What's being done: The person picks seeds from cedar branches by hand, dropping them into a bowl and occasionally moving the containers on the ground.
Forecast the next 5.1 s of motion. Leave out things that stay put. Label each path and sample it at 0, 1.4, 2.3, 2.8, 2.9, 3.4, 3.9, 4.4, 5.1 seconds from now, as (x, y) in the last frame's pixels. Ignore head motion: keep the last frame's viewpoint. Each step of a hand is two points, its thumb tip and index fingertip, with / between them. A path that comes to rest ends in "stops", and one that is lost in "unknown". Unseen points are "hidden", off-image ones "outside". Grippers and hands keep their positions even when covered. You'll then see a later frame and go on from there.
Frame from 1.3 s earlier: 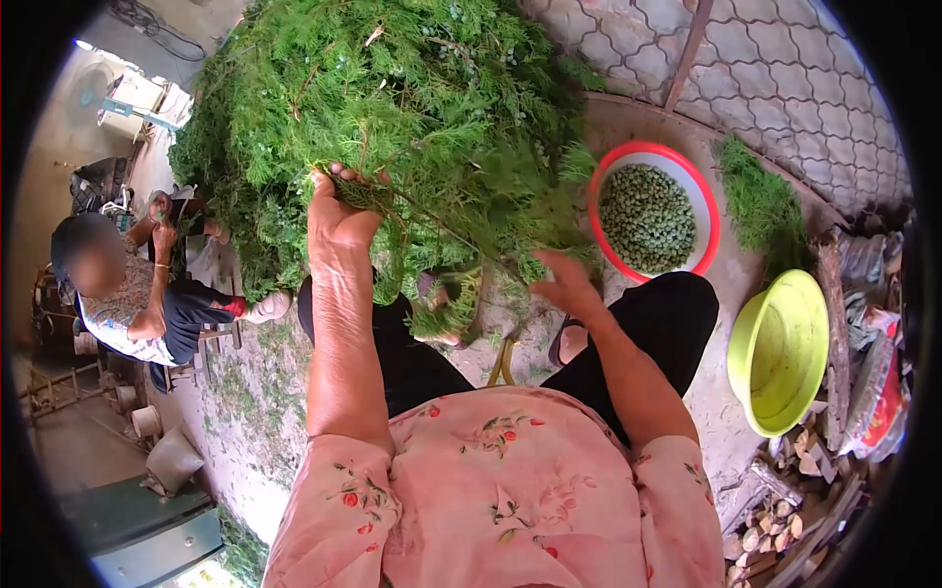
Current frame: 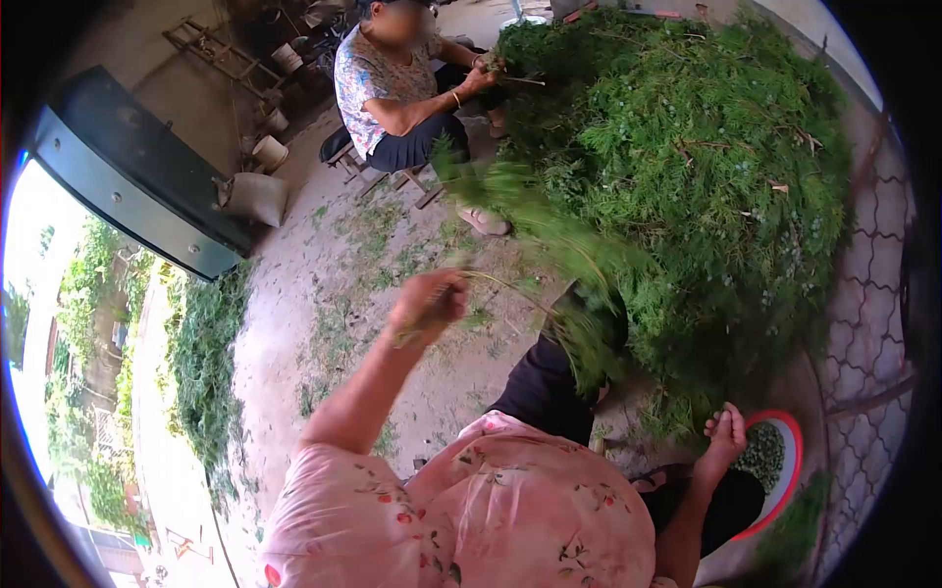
small cedar sprig with seeds: hidden hidden (761, 278) (773, 285) (774, 285) (789, 282) (785, 291) (769, 282) hidden
left hand: (454, 269)/(462, 277) (700, 227)/(705, 230) (711, 232)/(714, 233) (766, 269)/(763, 278) (777, 269)/(771, 280) (796, 293)/(799, 297) (790, 305)/(793, 309) (770, 274)/(771, 279) (750, 235)/(747, 233)
right hand: (727, 413)/(727, 403) (724, 375)/(721, 370) (767, 296)/(768, 293) (781, 305)/(778, 301) (780, 307)/(775, 304) (788, 322)/(788, 318) (781, 337)/(781, 330) (778, 312)/(782, 302) (790, 179)/(792, 178)

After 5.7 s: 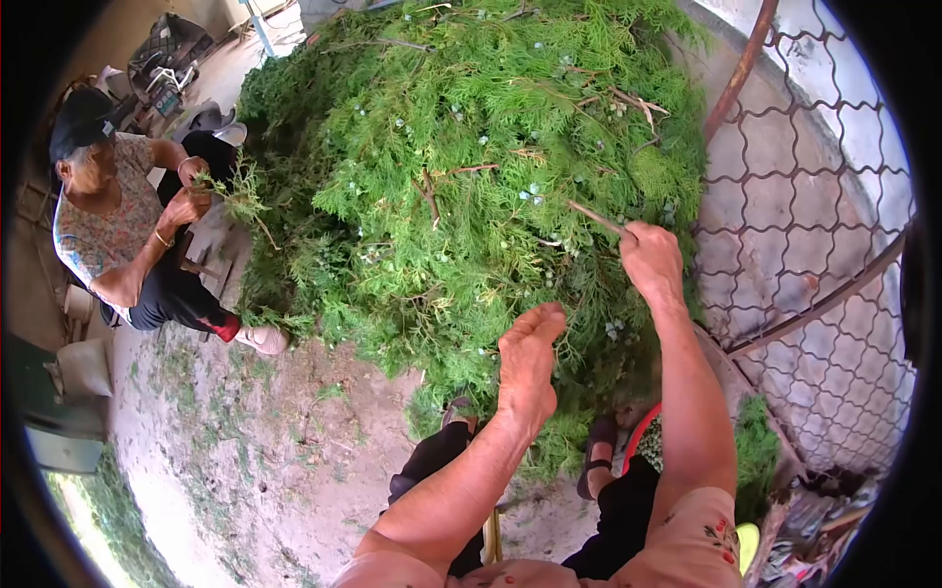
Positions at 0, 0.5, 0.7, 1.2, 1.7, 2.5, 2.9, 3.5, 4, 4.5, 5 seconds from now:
forked cedar branch with long bare stem: (567, 213) (605, 266) (609, 303) (633, 329) (622, 346) (631, 406) (648, 397) (648, 397) (642, 396) (645, 406) (644, 391)
left hand: (559, 314)/(561, 305) (562, 316)/(560, 308) (585, 324)/(580, 323) (598, 307)/(603, 301) (613, 325)/(609, 290) (668, 402)/(669, 371) (667, 408)/(673, 375) (674, 399)/(666, 365) (668, 400)/(663, 367) (665, 398)/(671, 382) (647, 356)/(647, 355)
right hand: (630, 232)/(628, 234) (700, 395)/(697, 387) (701, 461)/(699, 450) (707, 481)/(707, 472) (692, 450)/(693, 440) (683, 390)/(686, 378) (738, 374)/(742, 365) (701, 382)/(703, 375) (752, 371)/(749, 365) (704, 379)/(703, 377) (729, 377)/(721, 373)

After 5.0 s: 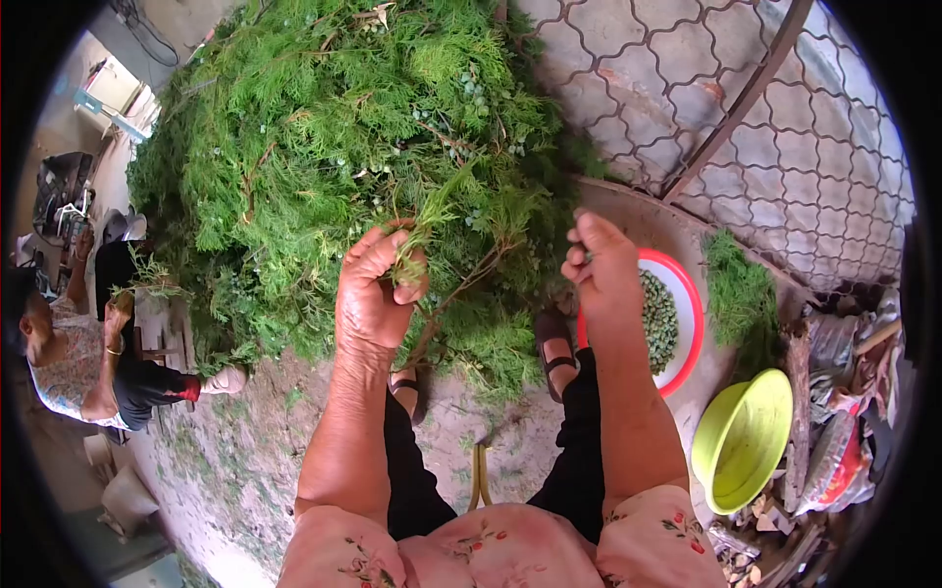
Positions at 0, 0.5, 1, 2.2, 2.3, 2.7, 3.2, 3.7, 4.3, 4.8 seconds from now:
forked cedar branch with long bare stem: (464, 272) (489, 283) (449, 279) (463, 307) (464, 308) (470, 294) (446, 291) (458, 311) (493, 232) (244, 525)
left hand: (396, 234)/(410, 232) (419, 274)/(428, 294) (431, 233)/(429, 255) (464, 269)/(454, 282) (463, 270)/(458, 283) (460, 253)/(455, 264) (384, 236)/(400, 232) (365, 237)/(377, 225) (243, 347)/(181, 316) (275, 522)/(243, 499)
right hand: (592, 213)/(582, 213) (528, 234)/(532, 251) (471, 289)/(478, 302) (459, 264)/(469, 259) (455, 272)/(471, 253) (542, 217)/(531, 213) (683, 252)/(687, 239) (610, 270)/(611, 274) (610, 230)/(619, 201) (300, 472)/(263, 469)

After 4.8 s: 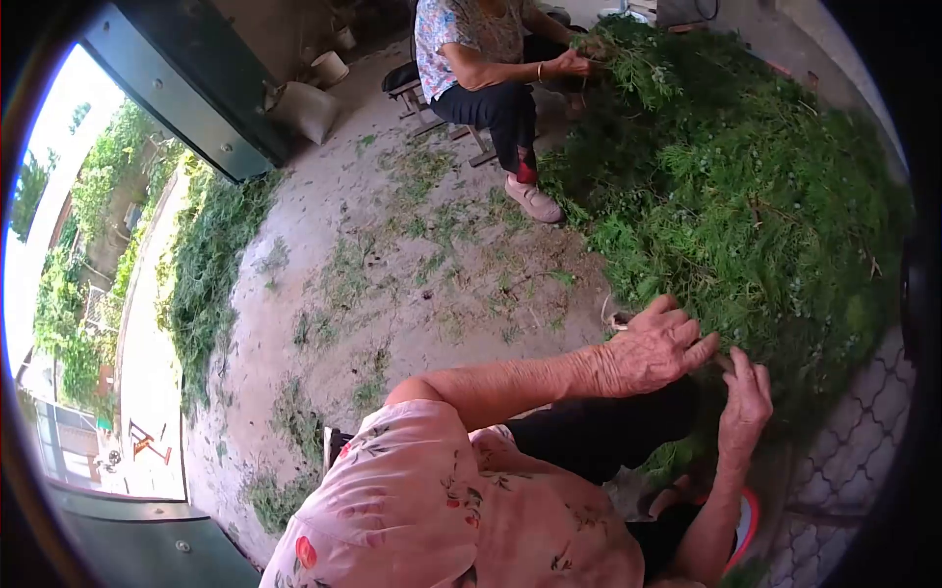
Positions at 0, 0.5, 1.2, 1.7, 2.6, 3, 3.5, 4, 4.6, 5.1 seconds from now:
forked cedar branch with long bare stem: (626, 320) (206, 283) hidden hidden hidden hidden hidden hidden hidden hidden
cedar branch with split woody stem: (861, 245) (861, 245) (861, 245) (861, 245) (849, 244) (845, 257) (816, 304) (809, 321) stops
broad leafy cedar branch: hidden hidden hidden hidden hidden hidden (899, 222) (899, 222) (865, 238) (841, 315)
left hand: (682, 365)/(710, 336) (172, 306)/(166, 312) (681, 274)/(678, 263) (783, 337)/(780, 331) (795, 372)/(792, 373) (797, 365)/(796, 365) (796, 349)/(796, 349) (795, 347)/(795, 347) (795, 341)/(795, 341) (793, 327)/(793, 326)
right hand: (736, 376)/(737, 349) (768, 406)/(770, 394) (751, 439)/(756, 434) (797, 366)/(799, 363) (868, 272)/(872, 268) (857, 327)/(864, 317) (823, 375)/(832, 368) unknown

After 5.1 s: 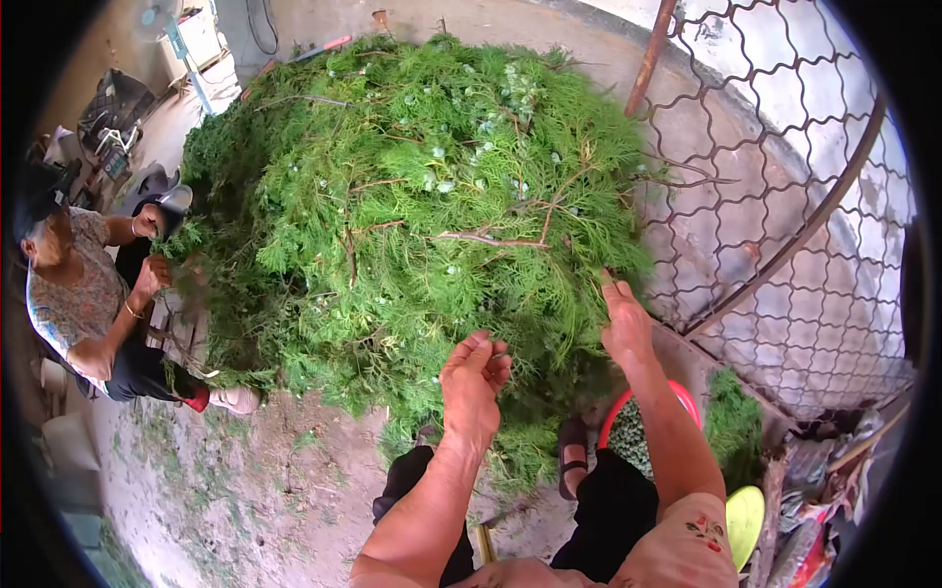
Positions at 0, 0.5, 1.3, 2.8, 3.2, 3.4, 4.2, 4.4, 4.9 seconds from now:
broad leafy cedar branch: (542, 243) (519, 237) (503, 285) (529, 513) (510, 535) (492, 542) (506, 569) (517, 570) (544, 565)
left hand: (484, 344)/(487, 334) (487, 340)/(492, 330) (413, 351)/(421, 344) (509, 518)/(502, 499) (497, 559)/(493, 529) (492, 562)/(501, 532) (522, 558)/(517, 537) (518, 569)/(521, 537) (547, 571)/(548, 551)
right hand: (611, 322)/(609, 273) (540, 228)/(547, 223) (520, 247)/(521, 241) (558, 579)/(554, 566) outside/(570, 582) (575, 573)/(574, 568) (550, 557)/(556, 544) (563, 559)/(570, 548) (577, 568)/(590, 561)

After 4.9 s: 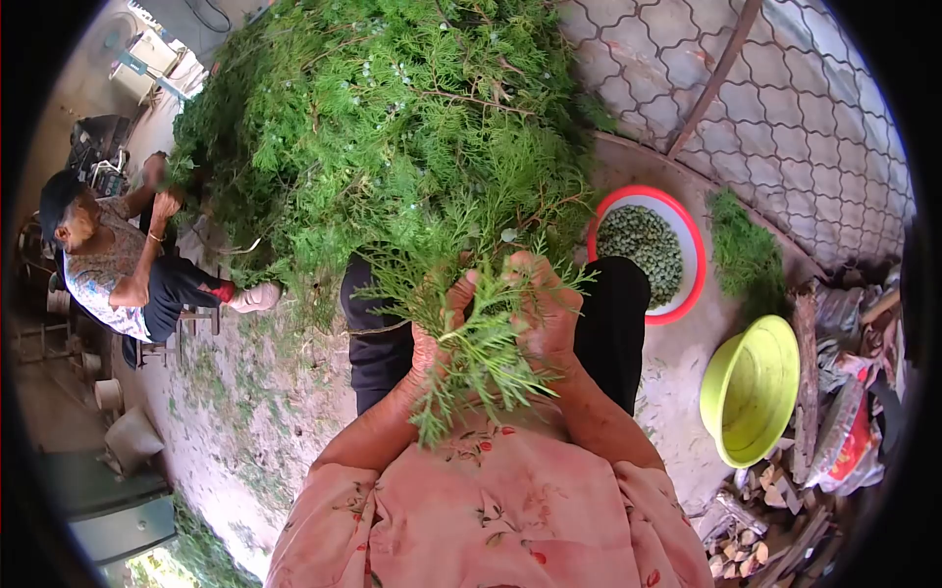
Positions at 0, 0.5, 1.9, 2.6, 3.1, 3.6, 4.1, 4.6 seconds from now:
broad leafy cedar branch: (471, 279) (453, 276) (472, 276) (472, 273) (476, 278) (479, 260) (487, 271) (486, 288)
left hand: (465, 275)/(472, 262) (458, 292)/(456, 274) (456, 297)/(449, 289) (460, 293)/(455, 285) (472, 304)/(463, 292) (446, 284)/(439, 276) (462, 295)/(454, 286) (469, 299)/(468, 289)
right hand: (517, 292)/(512, 261) (558, 242)/(554, 239) (563, 246)/(559, 247) (563, 240)/(552, 241) (579, 241)/(571, 239) (606, 238)/(598, 233) (578, 257)/(568, 226) (574, 238)/(547, 228)

